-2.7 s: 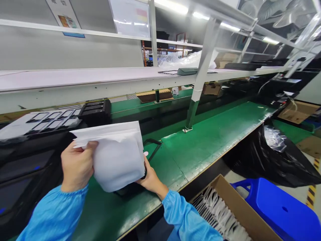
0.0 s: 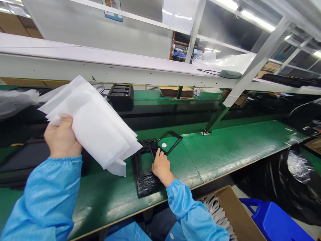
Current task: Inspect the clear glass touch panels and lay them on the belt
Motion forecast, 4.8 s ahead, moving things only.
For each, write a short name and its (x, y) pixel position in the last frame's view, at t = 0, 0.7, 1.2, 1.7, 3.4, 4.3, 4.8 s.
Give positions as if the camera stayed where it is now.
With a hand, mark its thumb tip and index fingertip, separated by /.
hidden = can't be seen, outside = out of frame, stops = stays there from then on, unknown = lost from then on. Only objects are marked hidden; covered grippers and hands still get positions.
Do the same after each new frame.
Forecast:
bunch of white foam sleeves: (93, 123) (44, 114) (95, 157) (82, 159) outside hidden hidden
few black-framed glass touch panels: (167, 143) (169, 144) (169, 144) (169, 144) (169, 144) (172, 143) (179, 150)
single white foam sleeve: (116, 166) (110, 163) (98, 171) (85, 168) hidden hidden hidden
left hand: (74, 115)/(72, 112) outside (57, 139)/(57, 138) (44, 151)/(42, 147) (109, 162)/(108, 154) (135, 143)/(138, 140) (148, 143)/(149, 139)
right hand: (156, 166)/(158, 148) (123, 164)/(122, 163) (122, 159)/(122, 164) (105, 172)/(107, 165) (154, 167)/(156, 166) (172, 157)/(168, 152) (186, 164)/(184, 166)

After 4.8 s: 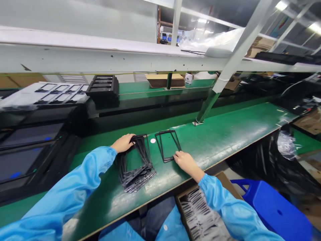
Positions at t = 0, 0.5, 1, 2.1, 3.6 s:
stack of black-framed glass touch panels: (135, 163) (144, 163) (140, 160) (152, 162) (150, 160)
few black-framed glass touch panels: (169, 145) (176, 140) (139, 158) hidden hidden
left hand: (134, 141)/(136, 137) (136, 145)/(133, 142) (135, 147)/(137, 142) (144, 153)/(139, 143) (139, 163)/(133, 147)
right hand: (177, 159)/(174, 160) (184, 155)/(181, 152) (155, 169)/(157, 166) (165, 161)/(172, 149) (163, 170)/(172, 151)

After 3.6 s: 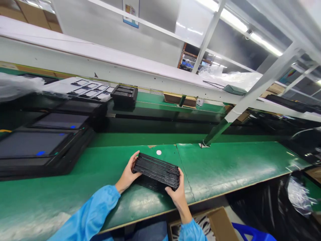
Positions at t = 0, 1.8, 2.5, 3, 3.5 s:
stack of black-framed glass touch panels: (156, 171) (139, 167) (133, 175) (106, 170) (99, 175)
left hand: (146, 171)/(142, 153) (127, 172)/(129, 156) (121, 184)/(120, 163) (97, 161)/(101, 159) (91, 160)/(94, 157)
right hand: (166, 185)/(177, 168) (142, 170)/(146, 160) (132, 191)/(149, 163) (113, 162)/(118, 160) (112, 168)/(118, 158)

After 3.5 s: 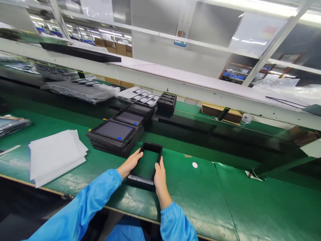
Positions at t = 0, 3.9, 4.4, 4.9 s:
stack of black-framed glass touch panels: (145, 165) (161, 163) stops
bunch of white foam sleeves: hidden outside (268, 216) (250, 197)
left hand: (144, 150)/(144, 148) (213, 239)/(233, 238) (263, 217)/(234, 184) (246, 189)/(231, 173)
right hand: (156, 162)/(159, 155) outside unknown

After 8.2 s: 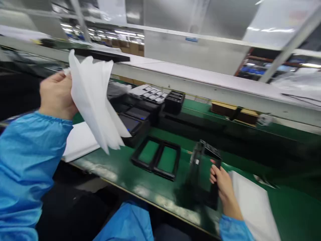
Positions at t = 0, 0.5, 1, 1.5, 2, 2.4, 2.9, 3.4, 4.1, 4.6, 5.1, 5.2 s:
stack of black-framed glass touch panels: (205, 174) (196, 178) (197, 174) (214, 186) (209, 185) (250, 181) (229, 75) (237, 77) stops
bunch of white foam sleeves: (253, 206) (253, 206) (253, 206) (253, 206) (253, 206) (253, 206) (253, 206) (253, 206) (234, 182) (228, 182) (227, 178) (227, 177)
right hand: (210, 164)/(210, 162) (200, 171)/(204, 170) (206, 170)/(208, 166) (215, 193)/(227, 181) (214, 193)/(213, 177) (284, 214)/(265, 196) (231, 92)/(232, 78) (270, 144)/(280, 135) (246, 190)/(253, 185) (261, 208)/(254, 181) (252, 177)/(244, 171) (247, 173)/(243, 168)

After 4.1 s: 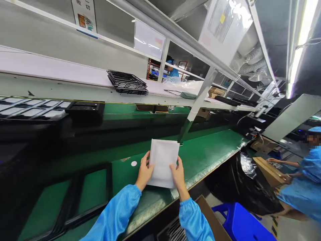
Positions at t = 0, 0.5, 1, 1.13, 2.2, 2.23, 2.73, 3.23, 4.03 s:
bunch of white foam sleeves: (163, 163) (155, 168) (155, 164) (155, 164) (154, 165) (154, 165) (157, 159) (158, 155) (112, 157)
stack of black-framed glass touch panels: hidden hidden hidden hidden hidden hidden (150, 182) (150, 182) (135, 199)
left hand: (155, 164)/(150, 152) (143, 165)/(136, 154) (145, 153)/(142, 151) (145, 152)/(143, 151) (146, 151)/(144, 151) (146, 151)/(144, 150) (147, 143)/(145, 143) (153, 149)/(148, 147) (98, 146)/(99, 145)
right hand: (170, 163)/(173, 156) (172, 171)/(169, 155) (166, 153)/(162, 152) (163, 153)/(161, 151) (160, 151)/(158, 152) (160, 151)/(158, 152) (158, 147)/(159, 146) (164, 161)/(171, 138) (141, 182)/(148, 162)

